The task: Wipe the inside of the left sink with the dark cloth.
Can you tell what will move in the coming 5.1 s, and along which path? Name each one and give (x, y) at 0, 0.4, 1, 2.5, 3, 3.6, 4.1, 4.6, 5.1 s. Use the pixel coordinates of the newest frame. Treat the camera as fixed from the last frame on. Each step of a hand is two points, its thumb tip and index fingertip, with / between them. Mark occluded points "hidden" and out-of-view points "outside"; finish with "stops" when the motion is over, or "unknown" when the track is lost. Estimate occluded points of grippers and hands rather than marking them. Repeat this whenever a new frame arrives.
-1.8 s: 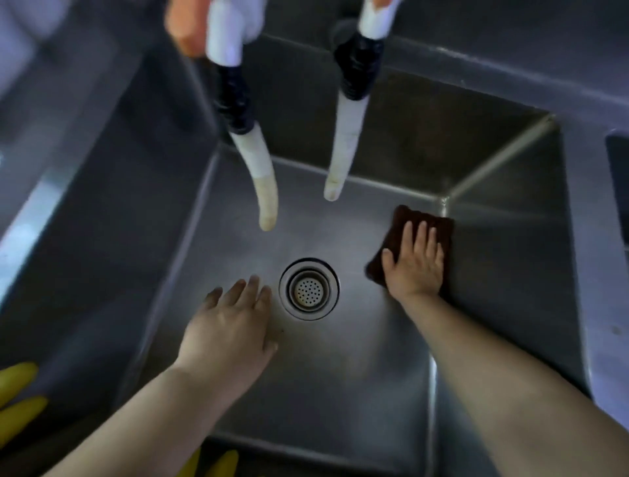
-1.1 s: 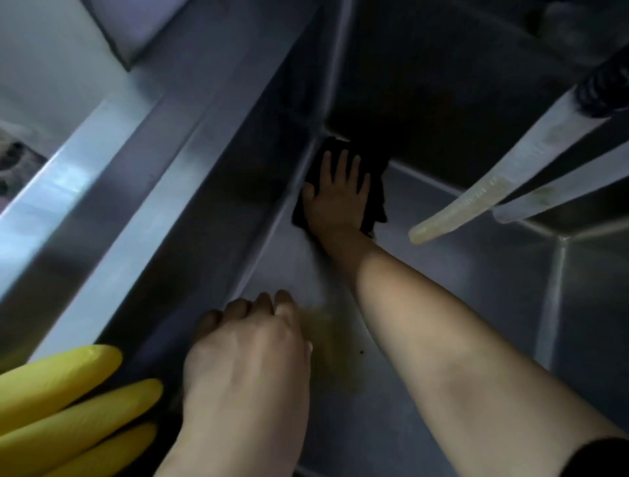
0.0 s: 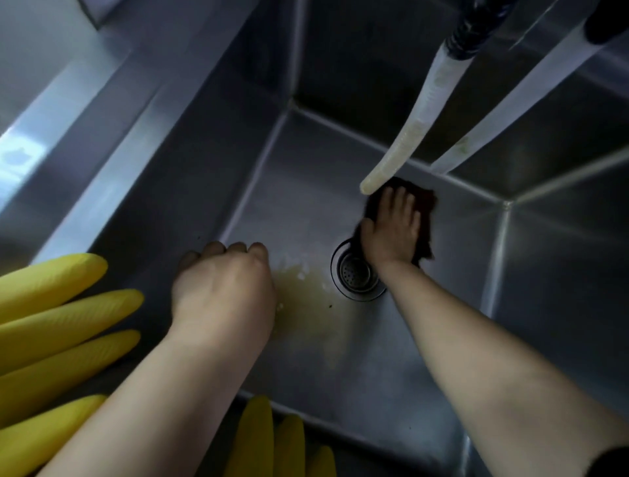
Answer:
dark brown cloth: (398, 218) (316, 255) (367, 356) (284, 358) (304, 347) (394, 246) (343, 341) (278, 343) (434, 295)
left hand: (266, 267)/(259, 256) (270, 272)/(258, 261) (265, 258)/(279, 221) (191, 247)/(213, 245) (236, 262)/(254, 253) (281, 279)/(289, 264) (275, 255)/(283, 240) (264, 255)/(272, 237) (274, 266)/(276, 250)
right hand: (368, 220)/(393, 187) (307, 288)/(292, 248) (351, 400)/(335, 349) (286, 404)/(253, 382) (291, 385)/(266, 351) (364, 251)/(375, 216) (314, 356)/(318, 310) (267, 388)/(249, 353) (411, 306)/(415, 265)

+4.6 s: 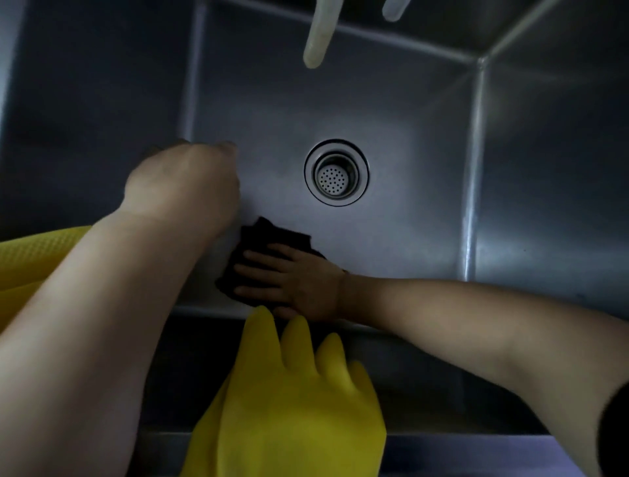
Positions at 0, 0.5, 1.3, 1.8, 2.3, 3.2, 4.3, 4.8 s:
dark brown cloth: (271, 264) (416, 179) hidden hidden (419, 166) (345, 203) (351, 197) (351, 191)
left hand: (221, 171)/(226, 150) (237, 182)/(235, 166) unknown
right hand: (272, 304)/(246, 279) (395, 197)/(392, 154) unknown

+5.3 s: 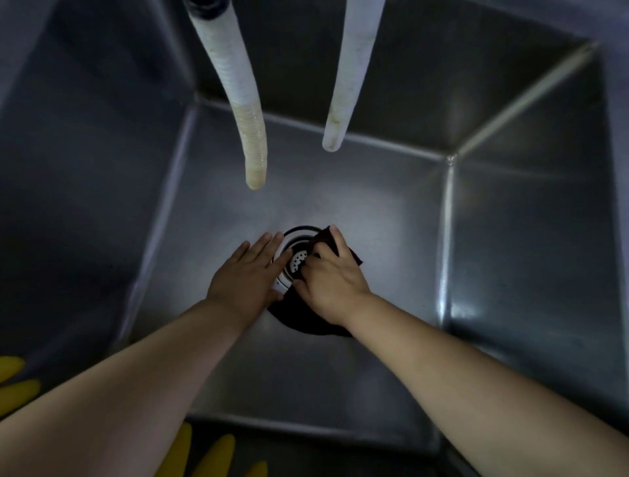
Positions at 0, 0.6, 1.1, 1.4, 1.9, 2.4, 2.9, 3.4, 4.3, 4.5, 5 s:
dark brown cloth: (316, 285) (315, 282) (330, 304) (304, 342) (270, 206) (376, 282) (261, 343) (344, 295) (242, 153) (307, 164) (401, 273)
left hand: (284, 286)/(292, 237) (284, 285)/(291, 238) (266, 277)/(286, 232) (191, 268)/(205, 242) (197, 248)/(199, 218) (196, 256)/(198, 240) (198, 257)/(198, 246) (200, 257)/(202, 237) (196, 260)/(198, 232) (194, 261)/(196, 240) (199, 264)/(205, 242)
right hand: (292, 273)/(305, 275) (279, 275)/(298, 251) (308, 318)/(310, 280) (287, 374)/(272, 330) (245, 217)/(248, 178) (352, 291)/(366, 253) (235, 380)/(224, 329) (321, 319)/(315, 270) (217, 167)/(215, 129) (282, 173)/(290, 136) (371, 272)/(396, 238)

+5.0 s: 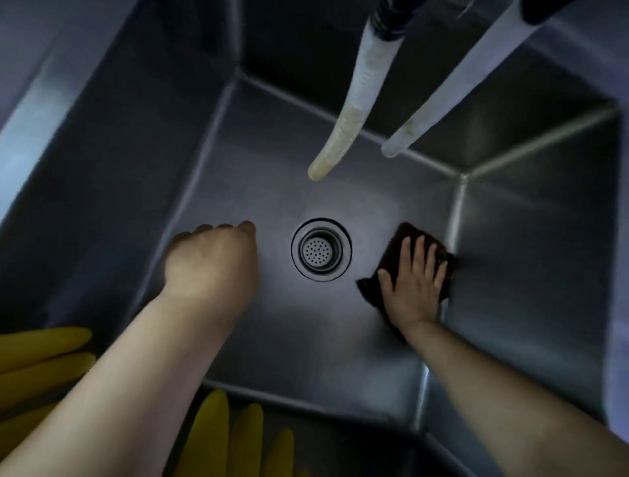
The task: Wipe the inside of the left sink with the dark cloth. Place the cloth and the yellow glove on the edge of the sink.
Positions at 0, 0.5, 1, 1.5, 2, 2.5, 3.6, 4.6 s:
dark brown cloth: (409, 275) (335, 350) (270, 375) (385, 445) (545, 473) hidden hidden outside
left hand: (243, 242)/(248, 222) (252, 244)/(253, 238) (247, 244)/(247, 233) (264, 240)/(265, 237) outside/(461, 436) unknown
right hand: (382, 270)/(408, 242) (307, 383)/(311, 329) (274, 404)/(249, 389) (410, 451)/(371, 423) outside unknown

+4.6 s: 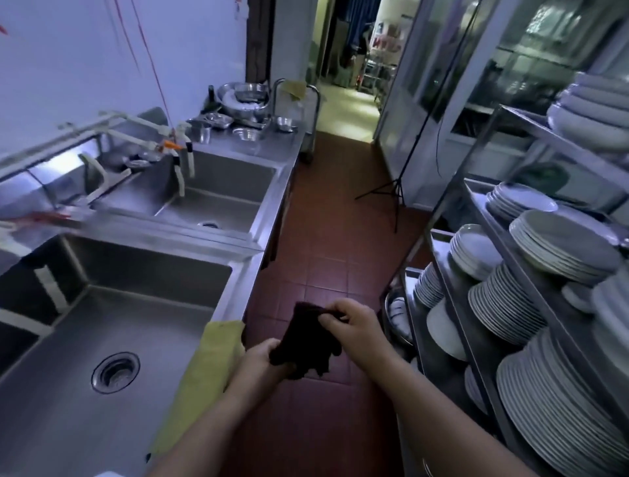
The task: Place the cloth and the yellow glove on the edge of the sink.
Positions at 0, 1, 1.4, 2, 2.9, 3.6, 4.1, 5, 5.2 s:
dark brown cloth: (308, 340) (303, 176) (277, 148) (255, 148) (229, 149) (225, 160) (220, 165) stops
left hand: (296, 365)/(290, 361) (290, 180)/(292, 176) (265, 153)/(264, 153) (245, 151)/(245, 151) (214, 157)/(207, 158) (225, 162)/(222, 162) (255, 160)/(251, 161) (307, 259)/(302, 259) (301, 283)/(298, 281)
right hand: (320, 319)/(320, 322) (314, 164)/(312, 158) (285, 136)/(283, 130) (257, 135)/(257, 135) (231, 139)/(225, 139) (229, 142)/(222, 145) (246, 155)/(243, 162) (268, 231)/(267, 239) (258, 248)/(257, 255)

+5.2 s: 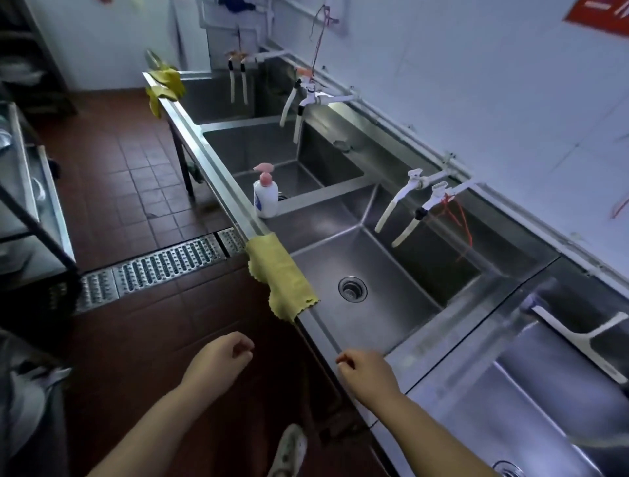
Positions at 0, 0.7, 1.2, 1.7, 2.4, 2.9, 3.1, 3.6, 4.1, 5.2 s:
yellow cloth: (280, 275) (280, 275) (281, 276) (316, 239) (290, 282) (287, 282) (284, 283) (293, 262) (333, 217) outside
left hand: (250, 354)/(254, 350) (252, 247)/(254, 243) (262, 230)/(264, 232) (299, 196)/(298, 191) (257, 249)/(261, 242) (251, 249)/(268, 243) (251, 244)/(258, 235) (263, 247)/(260, 239) (319, 204)/(320, 200) outside
right hand: (342, 360)/(336, 361) (320, 295)/(317, 300) (311, 285)/(309, 287) (344, 259)/(353, 252) (310, 308)/(311, 303) (317, 278)/(315, 280) (308, 264)/(314, 264) (306, 244)/(309, 244) (354, 194)/(350, 195) outside

